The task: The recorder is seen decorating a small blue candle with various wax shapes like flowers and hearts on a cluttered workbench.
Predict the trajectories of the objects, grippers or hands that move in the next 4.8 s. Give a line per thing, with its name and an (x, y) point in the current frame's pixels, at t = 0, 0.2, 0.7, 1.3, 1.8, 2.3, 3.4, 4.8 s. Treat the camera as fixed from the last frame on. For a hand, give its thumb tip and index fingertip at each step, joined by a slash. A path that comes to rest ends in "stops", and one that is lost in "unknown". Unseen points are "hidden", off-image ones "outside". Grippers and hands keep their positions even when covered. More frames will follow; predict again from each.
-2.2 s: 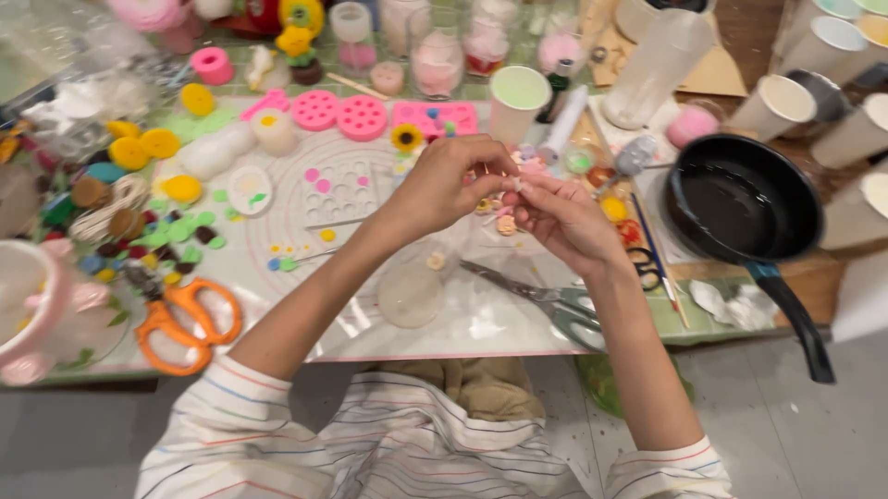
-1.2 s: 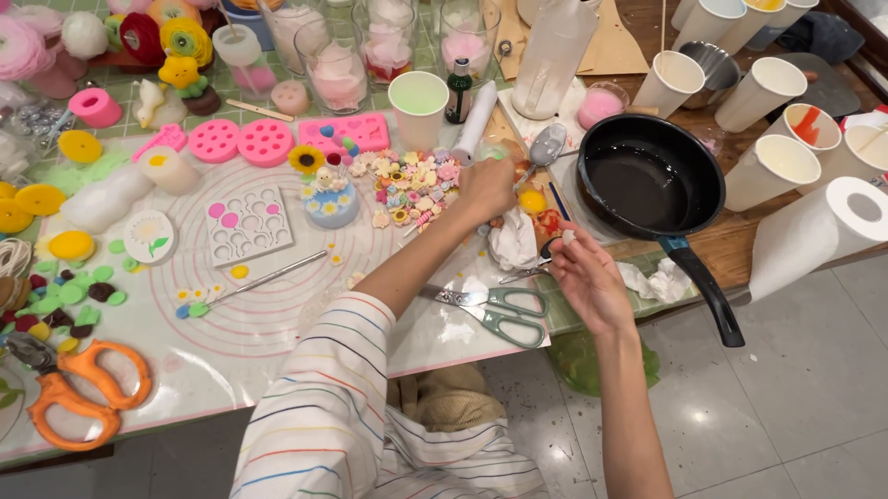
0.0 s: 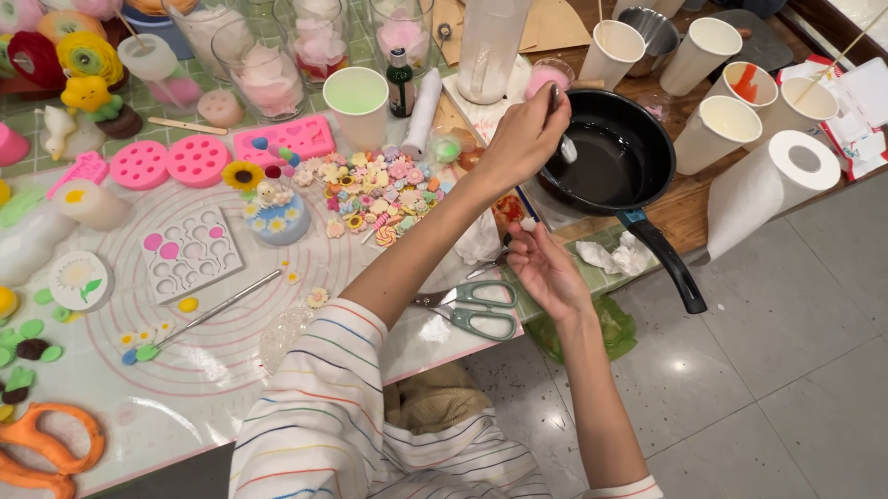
metal spoon: (562, 133) (559, 140) (543, 130) (519, 126) (504, 128) (493, 147) (463, 115) (439, 172)
small pale wax flower: (529, 223) (528, 225) (545, 220) (562, 210) (553, 202) (544, 198) (534, 194) (286, 202)
left hand: (565, 103)/(559, 107) (555, 113)/(555, 115) (524, 92)/(530, 108) (482, 74)/(494, 92) (453, 66)/(466, 90) (451, 76)/(464, 104) (414, 91)/(428, 101) (142, 215)/(147, 209)
right hand: (544, 225)/(527, 226) (544, 226)/(522, 210) (558, 224)/(541, 212) (575, 215)/(559, 207) (568, 205)/(551, 198) (559, 199)/(544, 198) (549, 199)/(532, 191) (293, 211)/(293, 201)

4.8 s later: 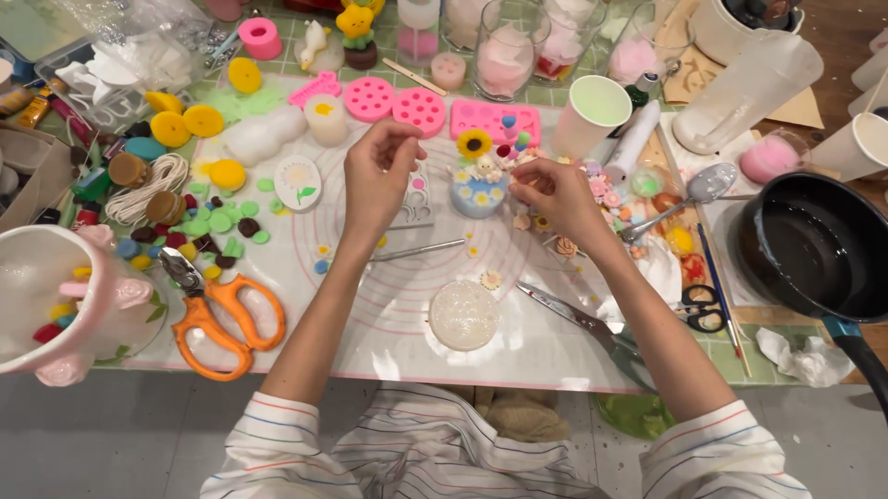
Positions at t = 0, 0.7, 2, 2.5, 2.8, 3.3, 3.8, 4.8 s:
left hand: (414, 142)/(419, 138) (407, 151)/(414, 146) (480, 176)/(483, 164) (494, 179)/(506, 170) (493, 179)/(506, 171) (491, 181)/(504, 170) (493, 180)/(503, 165) (454, 168)/(453, 160)

